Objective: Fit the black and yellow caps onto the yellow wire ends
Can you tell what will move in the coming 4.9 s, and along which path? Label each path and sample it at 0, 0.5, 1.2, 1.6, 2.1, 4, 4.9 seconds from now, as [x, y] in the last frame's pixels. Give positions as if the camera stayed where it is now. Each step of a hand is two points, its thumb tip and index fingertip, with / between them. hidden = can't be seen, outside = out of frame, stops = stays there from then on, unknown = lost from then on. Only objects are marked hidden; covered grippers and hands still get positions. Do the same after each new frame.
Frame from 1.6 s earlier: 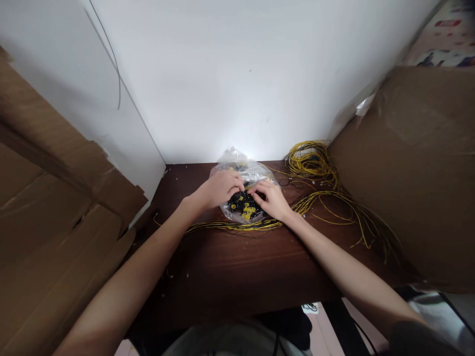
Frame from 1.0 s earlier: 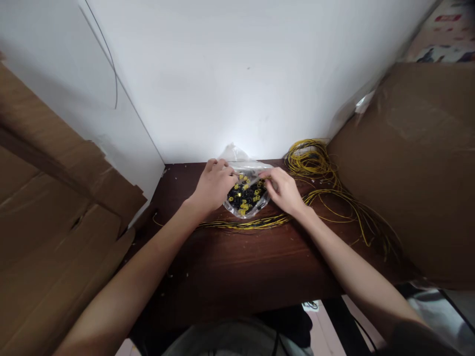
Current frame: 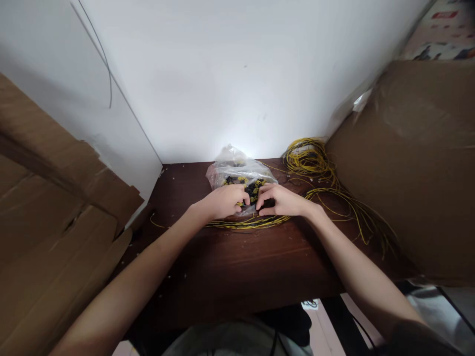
left hand: [240, 207]/[248, 207] [239, 197]/[243, 194] [242, 202]/[248, 198] [248, 200]/[251, 197] [247, 205]/[246, 213] [213, 200]/[211, 202] [197, 210]/[208, 217]
right hand: [259, 215]/[257, 211] [260, 205]/[261, 206] [262, 215]/[260, 213] [261, 209]/[261, 210] [269, 183]/[271, 185] [311, 150]/[311, 168] [283, 170]/[287, 181]

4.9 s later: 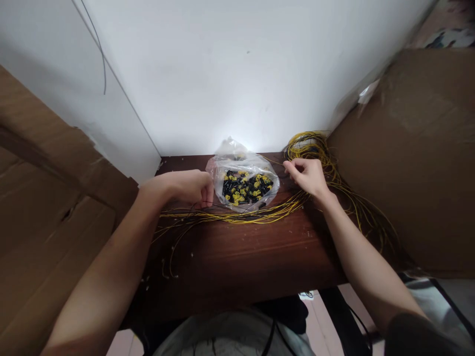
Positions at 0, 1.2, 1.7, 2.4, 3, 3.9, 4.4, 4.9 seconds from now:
thin black wire: hidden [253, 176] hidden hidden hidden [272, 164] [267, 168] [239, 178]
left hand: [197, 203]/[208, 210] [233, 185]/[235, 189] [209, 200]/[216, 201] [202, 200]/[210, 205] [201, 199]/[211, 206] [255, 191]/[254, 192] [258, 183]/[257, 191] [229, 178]/[224, 186]
right hand: [285, 163]/[288, 175] [241, 193]/[237, 186] [250, 184]/[249, 190] [250, 187]/[249, 193] [243, 194]/[237, 192] [270, 167]/[270, 165] [258, 179]/[256, 181] [260, 176]/[270, 193]

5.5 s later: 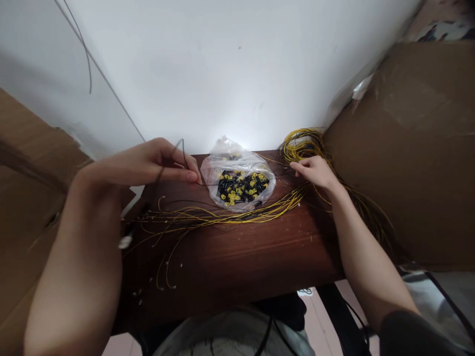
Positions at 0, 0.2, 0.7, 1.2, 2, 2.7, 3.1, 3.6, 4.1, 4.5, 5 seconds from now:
thin black wire: [186, 165] [169, 126] [188, 121] [200, 185] [189, 189] [188, 187] [231, 160] [244, 158] [241, 169] [214, 196] [204, 190]
left hand: [196, 181]/[199, 183] [190, 155]/[191, 161] [205, 136]/[211, 151] [214, 190]/[209, 200] [178, 198]/[174, 202] [174, 194]/[177, 196] [217, 175]/[215, 177] [256, 185]/[257, 178] [246, 193]/[245, 196] [216, 194]/[216, 199] [197, 199]/[196, 201]
right hand: [291, 163]/[296, 176] [295, 166]/[302, 178] [292, 172]/[301, 182] [294, 172]/[302, 182] [297, 170]/[304, 180] [297, 170]/[303, 179] [297, 161]/[290, 174] [264, 181]/[264, 188] [272, 193]/[275, 196] [286, 188]/[286, 189] [296, 178]/[298, 180]

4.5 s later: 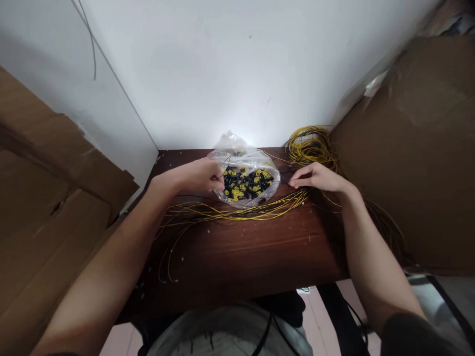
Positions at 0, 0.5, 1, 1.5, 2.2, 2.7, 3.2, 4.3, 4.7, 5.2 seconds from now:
thin black wire: [218, 191] [208, 184] [208, 187] [208, 189] [205, 195] [201, 197] hidden [187, 188] stops
left hand: [220, 189]/[219, 194] [200, 193]/[199, 196] [199, 193]/[198, 196] [200, 195]/[197, 198] [202, 196]/[195, 197] [199, 195]/[190, 195] [206, 192]/[208, 179] [259, 186]/[257, 187] [257, 181]/[257, 183] [257, 181]/[256, 186]
right hand: [291, 186]/[291, 187] [301, 176]/[302, 178] [285, 188]/[282, 190] [286, 194]/[283, 197] [281, 190]/[279, 190] [325, 143]/[310, 164] [280, 183]/[277, 185] [260, 183]/[259, 185] stops

